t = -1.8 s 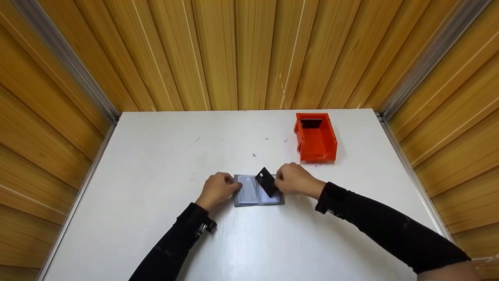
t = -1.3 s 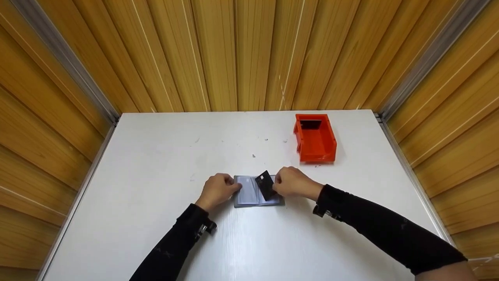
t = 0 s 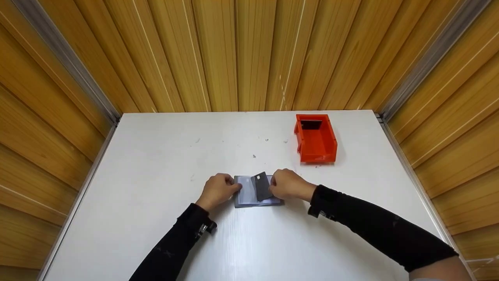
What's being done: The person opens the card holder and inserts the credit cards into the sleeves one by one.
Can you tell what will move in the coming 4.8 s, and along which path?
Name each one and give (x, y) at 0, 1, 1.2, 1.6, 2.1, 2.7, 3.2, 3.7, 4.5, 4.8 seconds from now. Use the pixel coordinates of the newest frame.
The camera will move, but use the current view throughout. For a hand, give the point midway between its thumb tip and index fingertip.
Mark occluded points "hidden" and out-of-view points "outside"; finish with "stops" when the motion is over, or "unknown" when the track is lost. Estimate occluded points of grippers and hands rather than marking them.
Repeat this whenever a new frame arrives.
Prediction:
black credit card: (261, 187) (254, 189) (252, 189) stops
right hand: (277, 194) (270, 199) (269, 199) (268, 199) (266, 199) (264, 199) (265, 194) (271, 177) (278, 184) (279, 184)

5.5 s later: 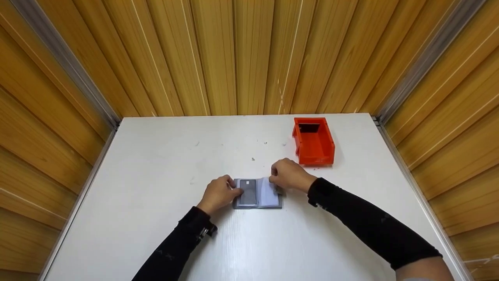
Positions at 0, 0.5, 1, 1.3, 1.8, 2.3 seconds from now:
right hand: (276, 183) (273, 178) (264, 177) (258, 178) (250, 179) (257, 183)

